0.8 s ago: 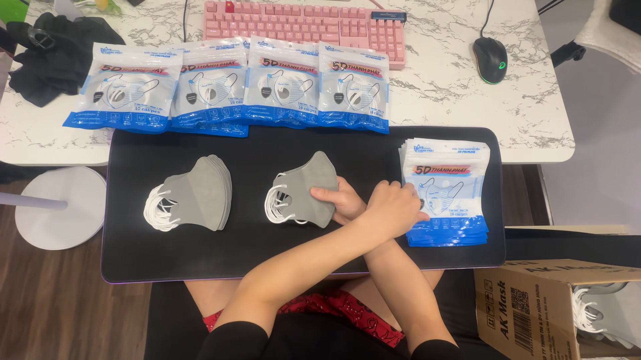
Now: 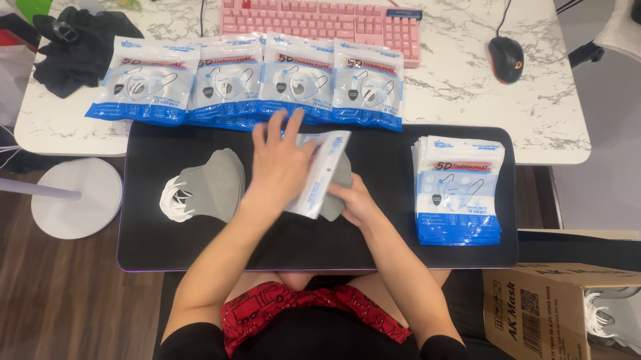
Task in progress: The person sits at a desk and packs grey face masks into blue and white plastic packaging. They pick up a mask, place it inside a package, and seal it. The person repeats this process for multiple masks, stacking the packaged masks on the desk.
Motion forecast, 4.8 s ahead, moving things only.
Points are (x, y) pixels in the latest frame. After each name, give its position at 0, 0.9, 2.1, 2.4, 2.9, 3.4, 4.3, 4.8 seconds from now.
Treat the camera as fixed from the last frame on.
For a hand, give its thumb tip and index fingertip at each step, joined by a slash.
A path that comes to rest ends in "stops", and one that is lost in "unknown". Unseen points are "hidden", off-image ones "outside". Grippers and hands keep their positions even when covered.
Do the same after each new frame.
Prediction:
stack of grey face masks: (335, 190) (337, 187) (346, 193) (353, 198) (355, 216) (344, 220) hidden hidden
blue and white plastic mask package: (316, 175) (289, 168) (296, 168) (297, 172) (307, 190) (304, 190) (327, 191) (329, 188)
left hand: (309, 154)/(309, 146) (323, 190)/(321, 167) (332, 198)/(334, 177) (328, 201)/(337, 176) (340, 227)/(350, 206) (328, 220)/(339, 199) (350, 239)/(365, 224) (336, 237)/(346, 219)
right hand: (320, 182)/(319, 176) (323, 188)/(326, 196) (332, 191)/(342, 180) (332, 190)/(349, 178) (320, 210)/(340, 199) (322, 228)/(360, 185) (330, 227)/(333, 223) (351, 219)/(362, 206)

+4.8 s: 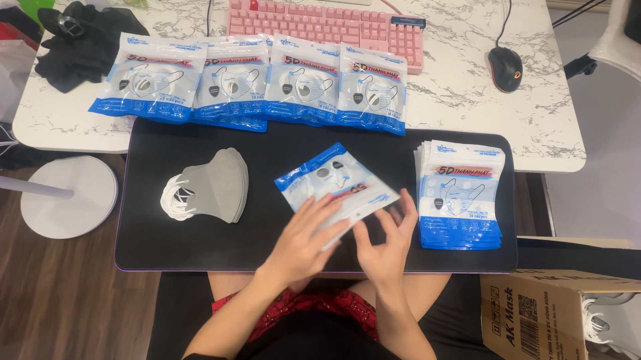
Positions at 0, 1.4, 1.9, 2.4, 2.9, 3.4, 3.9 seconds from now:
blue and white plastic mask package: (335, 190) (332, 241) (332, 242) (331, 243) (331, 247) (333, 247) (361, 249)
left hand: (342, 240)/(352, 221) (293, 237)/(297, 236) (299, 235)/(306, 240) (304, 236)/(309, 241) (310, 240)/(315, 244) (315, 244)/(326, 253) (301, 301)/(294, 213)
right hand: (356, 221)/(367, 209) (373, 234)/(369, 237) (371, 232)/(364, 238) (353, 236)/(352, 241) (342, 243)/(339, 244) (338, 244)/(332, 252) (402, 241)/(394, 240)

